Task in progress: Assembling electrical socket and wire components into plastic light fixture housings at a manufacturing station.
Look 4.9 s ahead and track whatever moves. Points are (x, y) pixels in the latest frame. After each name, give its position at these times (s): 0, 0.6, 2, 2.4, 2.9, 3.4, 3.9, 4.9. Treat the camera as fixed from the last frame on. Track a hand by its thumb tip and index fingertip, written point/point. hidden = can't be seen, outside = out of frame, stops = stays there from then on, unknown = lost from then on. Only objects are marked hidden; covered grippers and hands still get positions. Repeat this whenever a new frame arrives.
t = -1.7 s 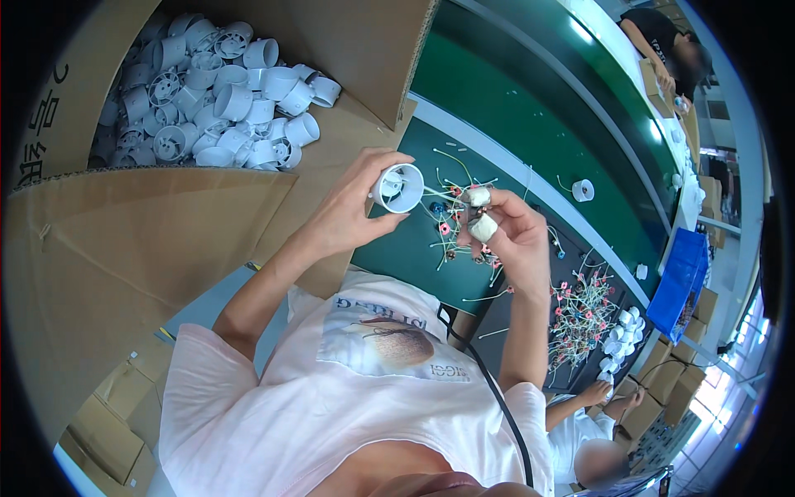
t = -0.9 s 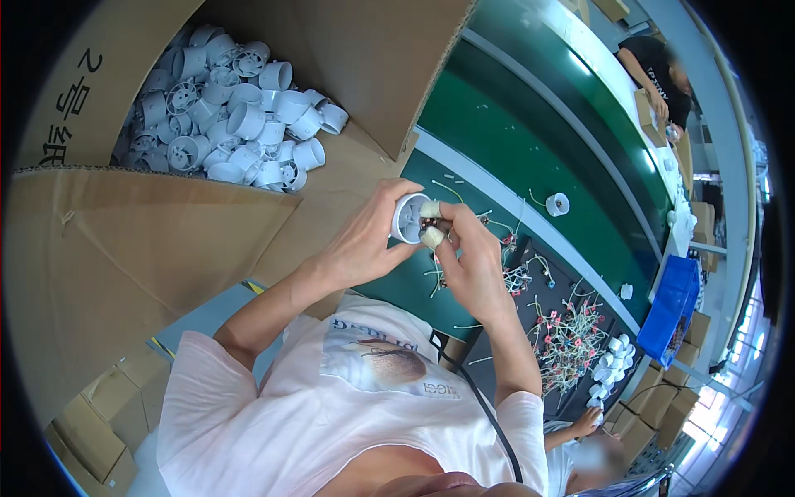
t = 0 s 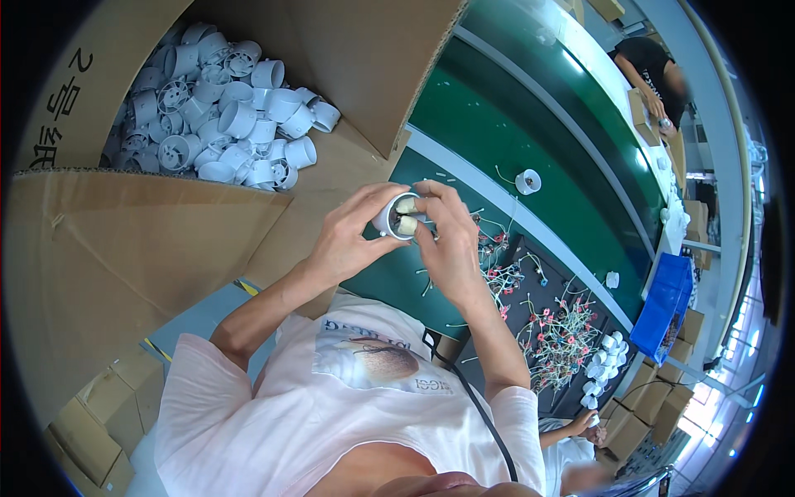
white plastic housing: (399, 216) (460, 122) hidden hidden hidden hidden hidden hidden
socket with wires: (400, 217) (462, 121) hidden hidden hidden hidden hidden hidden
white plastic housing: hidden hidden (394, 215) (380, 214) (379, 202) (382, 208) (391, 216) (395, 214)
socket with wires: hidden hidden (485, 231) (481, 243) (458, 231) (445, 233) (402, 216) (397, 213)
left hand: (401, 238)/(405, 189) (335, 131)/(333, 104) (400, 251)/(401, 189) (390, 243)/(381, 181) (388, 227)/(375, 166) (387, 230)/(391, 177) (391, 239)/(403, 188) (399, 241)/(397, 192)
right hand: (420, 223)/(416, 203) (478, 126)/(480, 119) (509, 242)/(478, 226) (504, 247)/(473, 232) (478, 236)/(450, 229) (453, 243)/(445, 224) (412, 234)/(413, 211) (398, 228)/(400, 214)

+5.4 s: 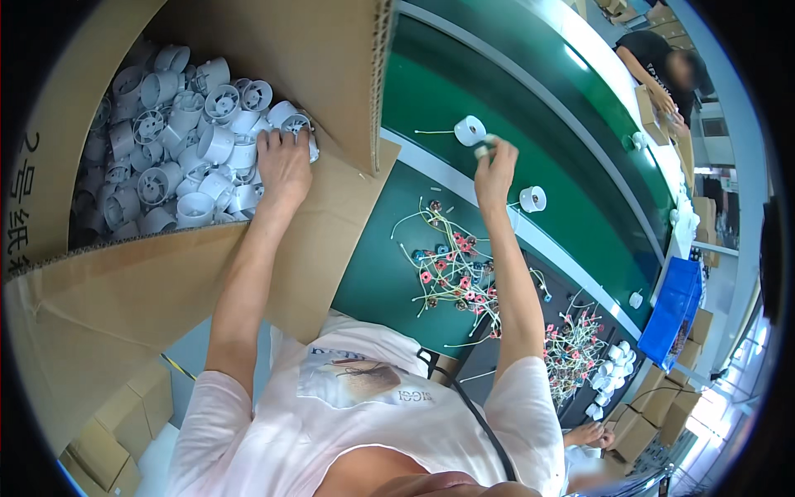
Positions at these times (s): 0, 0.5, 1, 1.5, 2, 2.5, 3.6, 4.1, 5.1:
white plastic housing: hidden (313, 178) (330, 219) (326, 290) (323, 287) (324, 279) (324, 283) (324, 283) (471, 156)
socket with wires: hidden (432, 219) (371, 295) (257, 311) (288, 278) (279, 277) (338, 288) (320, 293) (476, 155)
left hand: (299, 154)/(301, 126) (311, 194)/(308, 173) (350, 230)/(343, 197) (362, 305)/(384, 247) (366, 302)/(381, 242) (373, 296)/(379, 229) (375, 283)/(381, 232) (379, 278)/(386, 226) (305, 216)/(305, 185)
right hand: (484, 156)/(487, 145) (444, 222)/(438, 203) (475, 242)/(476, 219) (449, 228)/(436, 195) (410, 229)/(402, 198) (419, 215)/(422, 188) (394, 284)/(383, 255) (401, 264)/(397, 244) (492, 159)/(492, 151)

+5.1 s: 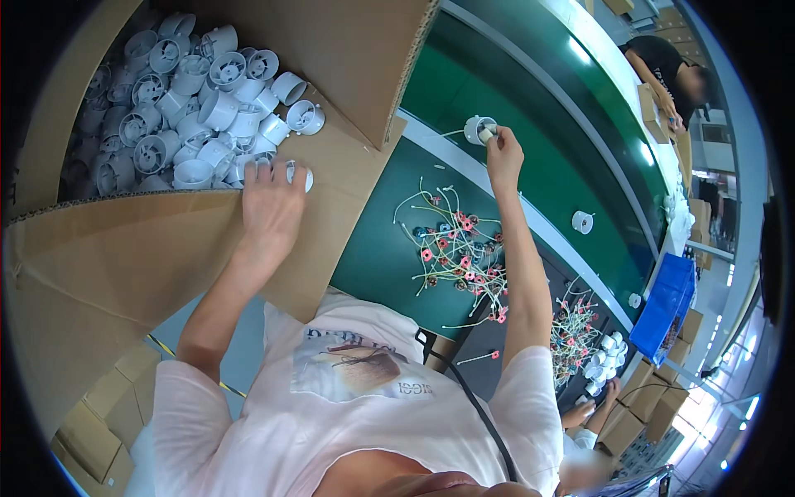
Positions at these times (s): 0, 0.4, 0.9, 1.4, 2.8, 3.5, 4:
white plastic housing: (479, 130) (458, 94) (458, 94) (458, 94) hidden hidden hidden
socket with wires: (484, 129) (460, 94) (460, 94) hidden hidden hidden hidden
white plastic housing: (297, 178) (321, 162) (338, 176) (352, 199) (347, 230) (369, 227) (364, 229)
socket with wires: hidden (471, 218) (483, 225) (465, 210) (357, 239) (407, 210) (389, 227)
left hand: (303, 190)/(304, 157) (306, 180)/(311, 156) (343, 189)/(340, 153) (333, 204)/(361, 169) (360, 253)/(386, 201) (386, 256)/(391, 198) (382, 244)/(388, 197)
right hand: (493, 139)/(494, 131) (475, 219)/(473, 207) (484, 230)/(488, 219) (474, 214)/(469, 199) (395, 253)/(377, 231) (424, 216)/(418, 198) (408, 241)/(407, 214)

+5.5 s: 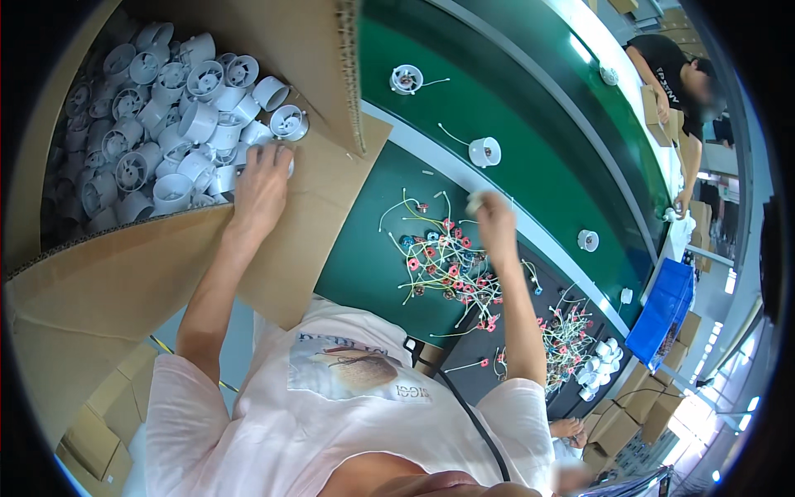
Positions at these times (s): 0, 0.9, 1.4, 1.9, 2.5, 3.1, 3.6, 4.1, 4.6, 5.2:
white plastic housing: (281, 162) (329, 202) (330, 207) (335, 219) (330, 237) (328, 228) (355, 251) (351, 247) (345, 241) (360, 232)
socket with wires: hidden (456, 233) (473, 237) (477, 260) (468, 261) (428, 255) (373, 251) (355, 251) (341, 247) (361, 233)
left hand: (277, 183)/(286, 152) (338, 219)/(330, 181) (335, 227)/(338, 181) (346, 240)/(347, 190) (363, 258)/(356, 193) (360, 258)/(351, 185) (368, 261)/(378, 210) (365, 260)/(376, 207) (363, 256)/(364, 205) (369, 251)/(364, 195)
right hand: (476, 204)/(479, 194) (461, 236)/(464, 223) (475, 242)/(480, 229) (474, 263)/(472, 239) (475, 273)/(477, 236) (433, 260)/(442, 232) (401, 256)/(395, 228) (389, 250)/(382, 231) (380, 244)/(372, 228) (386, 230)/(383, 214)

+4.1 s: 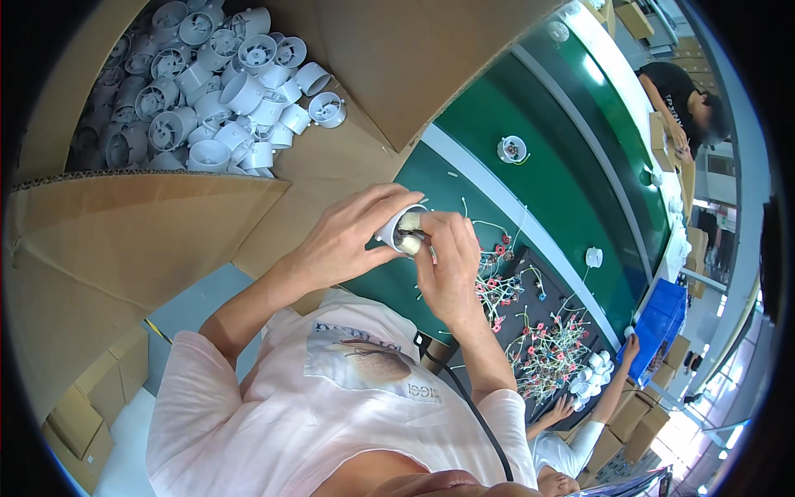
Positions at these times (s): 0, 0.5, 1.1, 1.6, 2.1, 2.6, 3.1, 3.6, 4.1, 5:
white plastic housing: (404, 229) (396, 223) (404, 219) (530, 146) (530, 146) (530, 146) (530, 146) hidden hidden hidden
socket with wires: (409, 232) (398, 226) (407, 219) (535, 146) (535, 146) (535, 146) (535, 146) hidden hidden hidden
white plastic housing: (327, 109) (327, 109) (327, 109) (319, 96) (360, 163) (374, 187) (400, 234) (385, 231) (382, 219) (384, 220)
socket with wires: hidden hidden hidden hidden (516, 237) (480, 226) (446, 195) (489, 227) (498, 241) (448, 267)
left hand: (397, 248)/(416, 198) (394, 245)/(404, 195) (398, 241)/(401, 186) (330, 127)/(336, 105) (354, 188)/(376, 155) (372, 202)/(382, 162) (392, 257)/(410, 203) (377, 260)/(406, 217) (391, 246)/(390, 191) (380, 253)/(398, 195)
right hand: (421, 240)/(419, 220) (413, 234)/(410, 217) (414, 223)/(413, 207) (531, 190)/(536, 187) (509, 242)/(514, 235) (475, 227)/(469, 216) (446, 203)/(443, 173) (492, 235)/(483, 207) (497, 259)/(501, 231) (455, 275)/(449, 256)

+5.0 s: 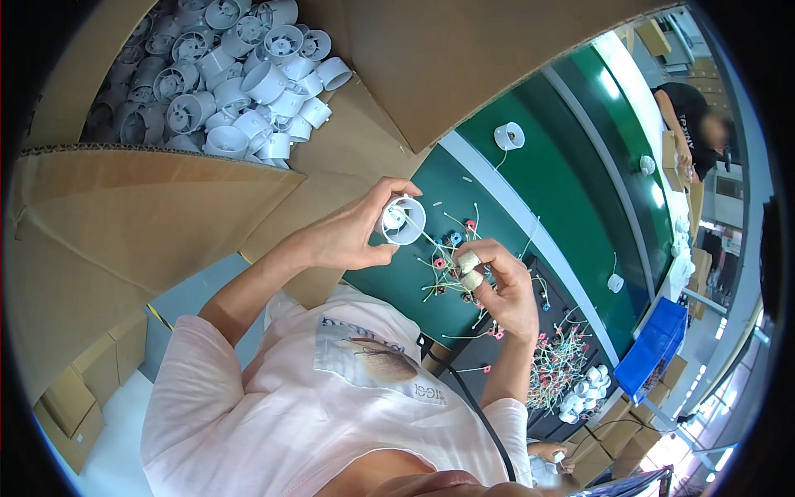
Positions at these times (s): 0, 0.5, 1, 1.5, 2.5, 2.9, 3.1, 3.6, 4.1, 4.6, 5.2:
white plastic housing: (401, 220) (409, 225) (421, 224) (412, 218) (540, 136) (540, 136) (540, 136) (540, 136) hidden hidden hidden
socket with wires: (461, 271) (429, 227) (422, 229) (410, 220) (539, 135) (539, 135) (539, 135) (539, 135) hidden hidden hidden
white plastic housing: hidden hidden hidden hidden hidden hidden hidden (387, 192) (395, 237) (396, 249) (399, 239)
socket with wires: hidden hidden hidden hidden (460, 225) (483, 216) (504, 220) (493, 218) (483, 218) (464, 251) (444, 286)
left hand: (393, 252)/(415, 195) (409, 249)/(423, 196) (415, 247)/(434, 193) (410, 242)/(421, 193) (327, 60)/(321, 40) (322, 59)/(316, 40) (355, 122)/(358, 96) (389, 212)/(395, 171) (391, 254)/(417, 216) (390, 287)/(416, 234) (393, 272)/(423, 226)
right hand: (466, 279)/(462, 261) (436, 243)/(430, 212) (433, 238)/(433, 215) (427, 232)/(427, 210) (467, 228)/(466, 216) (481, 222)/(488, 206) (496, 227)/(499, 212) (492, 223)/(496, 204) (476, 228)/(494, 211) (456, 251)/(474, 242) (448, 284)/(452, 269)

